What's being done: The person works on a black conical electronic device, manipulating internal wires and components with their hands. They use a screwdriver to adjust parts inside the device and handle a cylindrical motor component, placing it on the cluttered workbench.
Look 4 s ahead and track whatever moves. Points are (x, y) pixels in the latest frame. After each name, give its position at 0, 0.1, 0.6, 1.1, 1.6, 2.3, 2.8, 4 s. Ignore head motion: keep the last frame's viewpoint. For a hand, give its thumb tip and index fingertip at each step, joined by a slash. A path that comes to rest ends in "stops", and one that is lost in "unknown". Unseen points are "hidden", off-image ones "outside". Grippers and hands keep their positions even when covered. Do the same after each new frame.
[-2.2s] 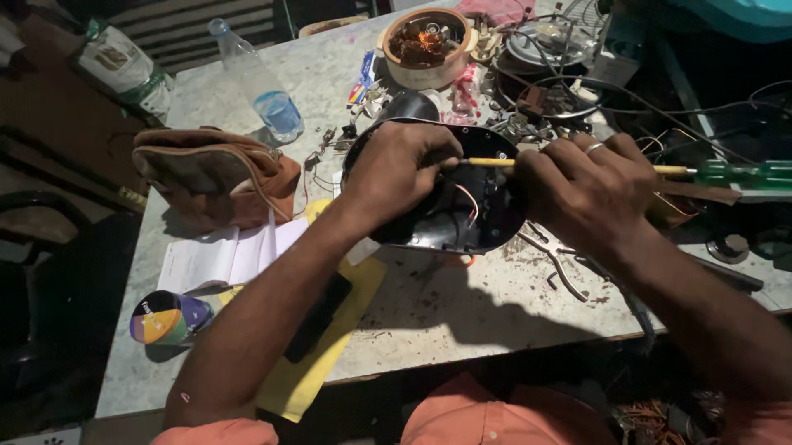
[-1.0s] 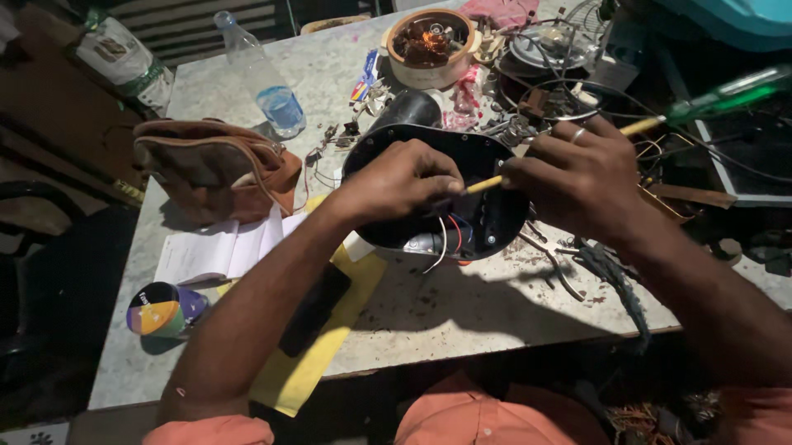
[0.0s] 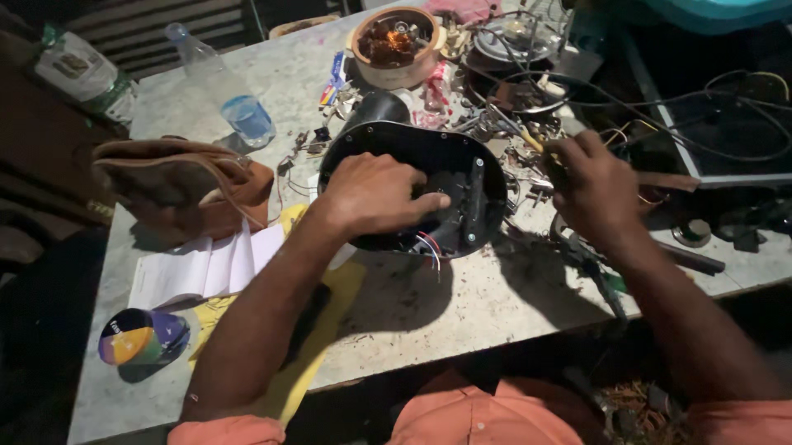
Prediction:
black conical plastic housing: (421, 192) (424, 191) (427, 204) (453, 250) (462, 256) (457, 265) (459, 265) (638, 247)
long yellow screwdriver with green handle: (557, 173) (559, 177) (590, 202) stops
left hand: (446, 202)/(418, 194) (449, 222)/(408, 205) (412, 199)/(421, 200) (423, 236)/(411, 189) (437, 249)/(427, 217) (434, 249)/(425, 217) (430, 242)/(420, 212) (694, 424)/(698, 340)
right hand: (548, 171)/(551, 158) (541, 177)/(543, 161) (519, 216)/(512, 201) (477, 272)/(452, 246) (451, 313)/(429, 298) (479, 340)/(470, 321) (471, 340)/(463, 328) (633, 371)/(695, 334)

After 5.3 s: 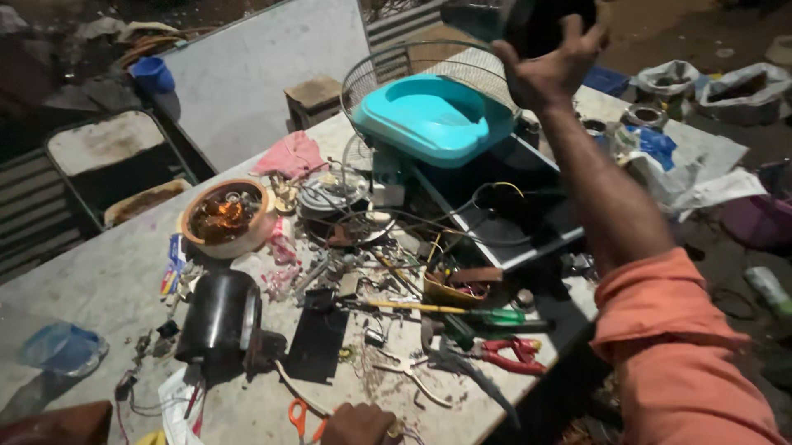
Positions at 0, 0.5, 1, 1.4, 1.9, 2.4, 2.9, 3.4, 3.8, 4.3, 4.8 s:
black conical plastic housing: (538, 25) (475, 41) (499, 106) stops
black cylindrical motor with white cable: (223, 321) (223, 321) (223, 321) (223, 321) (223, 321) (223, 321) (223, 321) (223, 323) (237, 335) (239, 354) (215, 368)
left hand: (403, 430)/(395, 418) (393, 416)/(383, 410) (400, 439)/(395, 419) outside/(382, 442) outside outside (268, 382)/(231, 328) (233, 369)/(215, 337) (224, 374)/(199, 360) (198, 414)/(184, 400) outside/(152, 435)
right hand: (485, 31)/outside (427, 34)/outside unknown

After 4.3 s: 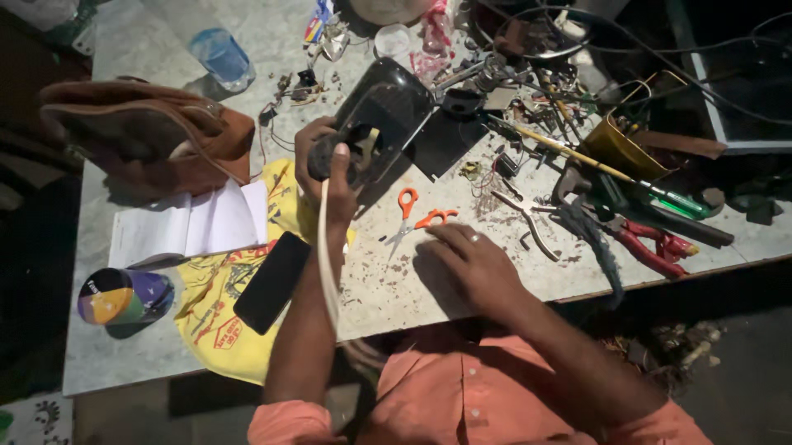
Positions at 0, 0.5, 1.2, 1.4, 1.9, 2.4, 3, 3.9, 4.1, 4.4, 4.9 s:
black cylindrical motor with white cable: (377, 117) (362, 115) (431, 167) (438, 174) (430, 185) (443, 192) (447, 188) (471, 193) stops
orange-handled scissors: (412, 220) (428, 217) (518, 211) stops
white paper packet with red print: (310, 169) (310, 169) (495, 350) (471, 356) (566, 153) outside (619, 14) (546, 71) stops
black smartphone: (271, 282) (271, 282) (271, 282) (271, 282) (271, 282) (271, 282) (271, 282) (271, 282) (276, 272) (279, 274) (235, 246)
left hand: (342, 148)/(332, 131) (319, 166)/(308, 144) (389, 197)/(388, 178) (400, 203)/(401, 179) (418, 157)/(417, 134) (429, 196)/(425, 176) (429, 220)/(428, 187) (362, 274)/(361, 244) (290, 295)/(250, 261) (285, 300)/(247, 267) (252, 266)/(194, 247)
right hand: (440, 281)/(425, 247) (417, 243)/(419, 235) (477, 287)/(470, 263) (471, 326)/(468, 295) (653, 130)/(694, 115) outside (619, 5)/outside (498, 253)/(514, 216) (509, 248)/(538, 222) stops

